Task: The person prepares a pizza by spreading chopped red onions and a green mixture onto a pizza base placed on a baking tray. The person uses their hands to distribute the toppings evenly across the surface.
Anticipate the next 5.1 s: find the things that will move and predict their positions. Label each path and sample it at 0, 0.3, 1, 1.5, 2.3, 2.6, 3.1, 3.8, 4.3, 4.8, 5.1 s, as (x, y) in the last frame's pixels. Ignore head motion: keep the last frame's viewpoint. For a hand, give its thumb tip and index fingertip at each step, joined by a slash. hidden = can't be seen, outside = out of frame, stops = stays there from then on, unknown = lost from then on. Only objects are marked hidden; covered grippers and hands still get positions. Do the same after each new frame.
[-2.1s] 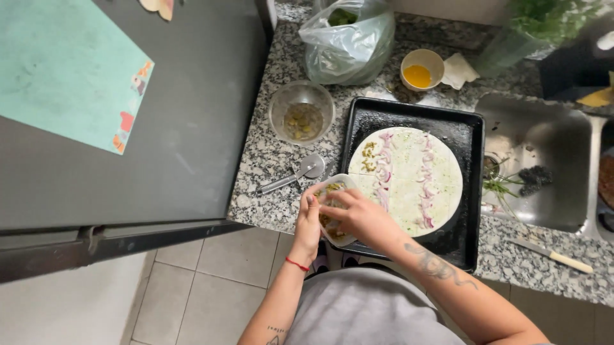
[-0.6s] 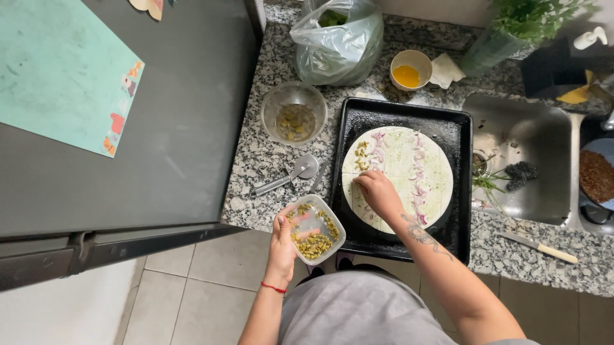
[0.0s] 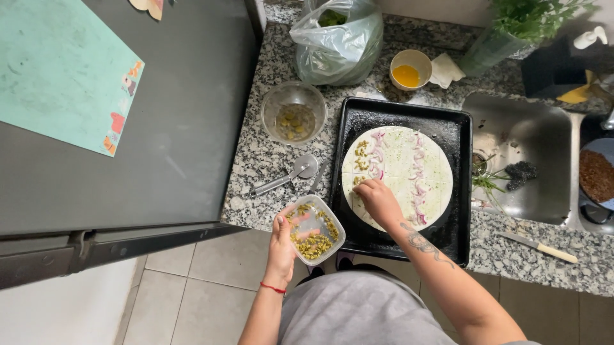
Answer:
small clear plastic container of chopped olives: (313, 229) (312, 229) (315, 229) (322, 235) (323, 243) (326, 240) (327, 234) (350, 203) (385, 206) (385, 216) (362, 237)
left hand: (278, 214)/(292, 205) (277, 213)/(292, 205) (279, 212)/(295, 204) (293, 213)/(313, 211) (300, 216)/(319, 217) (303, 213)/(323, 215) (302, 207)/(322, 208) (327, 186)/(333, 178) (367, 186)/(372, 182) (359, 203)/(365, 194) (331, 227)/(337, 214)
right hand: (359, 193)/(356, 192) (360, 197)/(357, 197) (363, 207)/(356, 205) (371, 215)/(357, 209) (360, 190)/(355, 183) (359, 193)/(357, 186) (367, 198)/(358, 189) (345, 231)/(340, 207) (388, 224)/(384, 220) (422, 139)/(420, 137) (404, 130)/(397, 129)

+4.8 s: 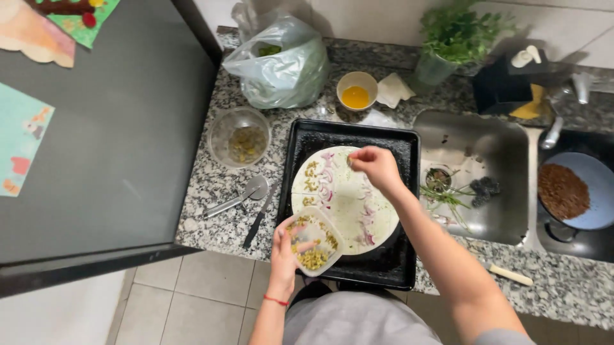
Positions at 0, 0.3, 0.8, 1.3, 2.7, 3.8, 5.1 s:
small clear plastic container of chopped olives: (313, 241) (285, 262) (283, 263) (280, 267) (280, 271) (282, 267) (305, 236)
left hand: (284, 228)/(296, 218) (249, 253)/(266, 238) (248, 253)/(265, 237) (245, 258)/(262, 242) (244, 261)/(263, 243) (247, 257)/(266, 240) (270, 222)/(286, 211)
right hand: (350, 163)/(349, 161) (345, 152)/(338, 152) (340, 158)/(335, 155) (342, 162)/(333, 160) (346, 191)/(334, 186) (335, 189)/(339, 168) (324, 208)/(315, 205)

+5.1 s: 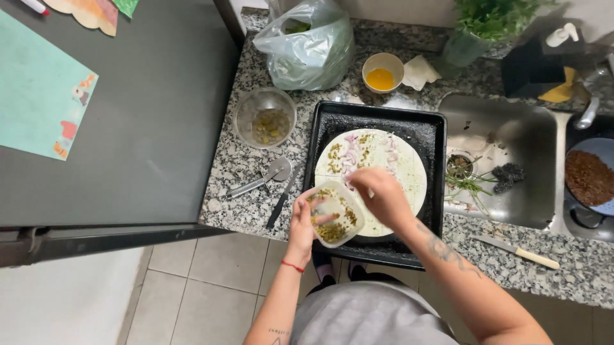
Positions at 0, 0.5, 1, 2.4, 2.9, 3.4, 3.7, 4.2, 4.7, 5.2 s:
small clear plastic container of chopped olives: (333, 214) (329, 213) (321, 227) (305, 244) (296, 248) (286, 248) (288, 245) (287, 245) (314, 221) (328, 216)
left hand: (299, 198)/(313, 190) (302, 198)/(312, 194) (290, 205)/(307, 200) (274, 228)/(293, 216) (263, 232)/(284, 219) (252, 233)/(272, 221) (254, 230)/(274, 219) (254, 230)/(274, 219) (289, 209)/(298, 199) (302, 206)/(308, 196)
right hand: (353, 186)/(344, 182) (322, 237)/(320, 234) (366, 191)/(368, 182) (372, 213)/(359, 205) (331, 201)/(322, 186) (334, 200)/(330, 197) (328, 194)/(326, 187) (329, 195)/(324, 192) (311, 245)/(310, 219) (333, 236)/(332, 231)

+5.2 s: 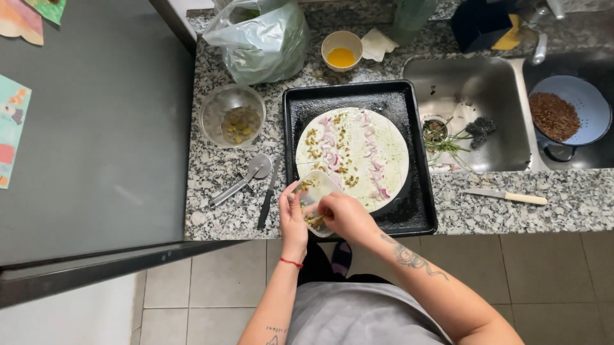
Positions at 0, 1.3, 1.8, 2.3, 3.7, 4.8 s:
small clear plastic container of chopped olives: (318, 200) (301, 219) (301, 219) (300, 219) (323, 204) (328, 212)
left hand: (288, 194)/(293, 185) (264, 209)/(275, 198) (264, 210)/(276, 200) (262, 211)/(274, 200) (293, 195)/(299, 186) (295, 204)/(305, 194)
right hand: (326, 219)/(325, 214) (355, 204)/(349, 206) (361, 213)/(343, 208) (358, 195)/(343, 192) (325, 204)/(317, 198) (327, 234)/(320, 228)

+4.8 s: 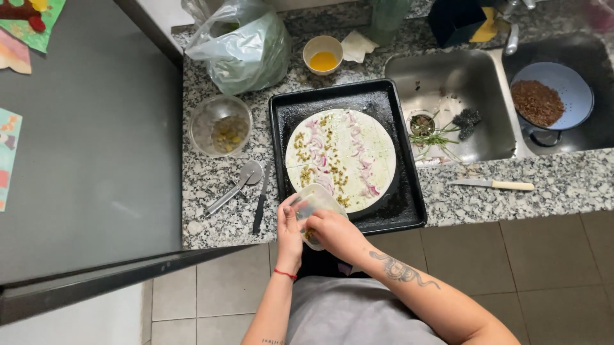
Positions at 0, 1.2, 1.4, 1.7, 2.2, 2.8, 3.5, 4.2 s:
small clear plastic container of chopped olives: (317, 212) (315, 178) (310, 175) (284, 184) (278, 189) (280, 187) stops
left hand: (284, 206)/(294, 196) (286, 161)/(299, 158) (273, 158)/(288, 155) (250, 173)/(267, 166) (242, 180)/(259, 173) (246, 176)/(262, 167) stops
right hand: (318, 233)/(311, 228) (326, 189)/(322, 181) (360, 148)/(359, 135) (368, 113)/(362, 113) (369, 122)/(360, 120) (372, 137)/(362, 129) (383, 149)/(362, 141) (371, 134)/(360, 124)

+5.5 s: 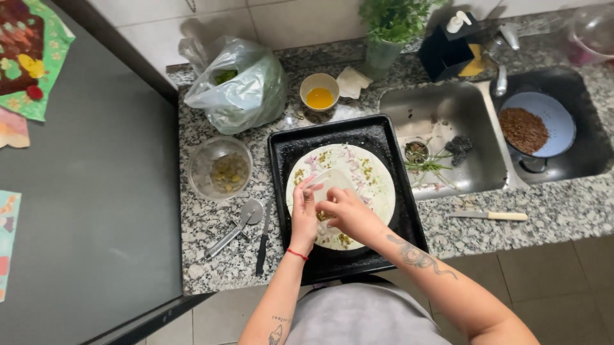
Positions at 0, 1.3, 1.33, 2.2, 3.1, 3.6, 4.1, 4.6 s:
small clear plastic container of chopped olives: (330, 193) (318, 221) (318, 221) (322, 225) (320, 220) (335, 201) (338, 204) (321, 213)
left hand: (305, 188)/(310, 176) (283, 208)/(294, 199) (283, 208)/(294, 199) (287, 211)/(299, 202) (284, 207)/(297, 199) (316, 193)/(325, 184) (316, 188)/(324, 184) (289, 198)/(300, 193)
right hand: (332, 225)/(322, 212) (379, 199)/(371, 195) (380, 200)/(372, 196) (390, 221)/(380, 216) (381, 212)/(375, 207) (343, 222)/(338, 210) (339, 212)/(337, 205) (362, 155)/(358, 150)

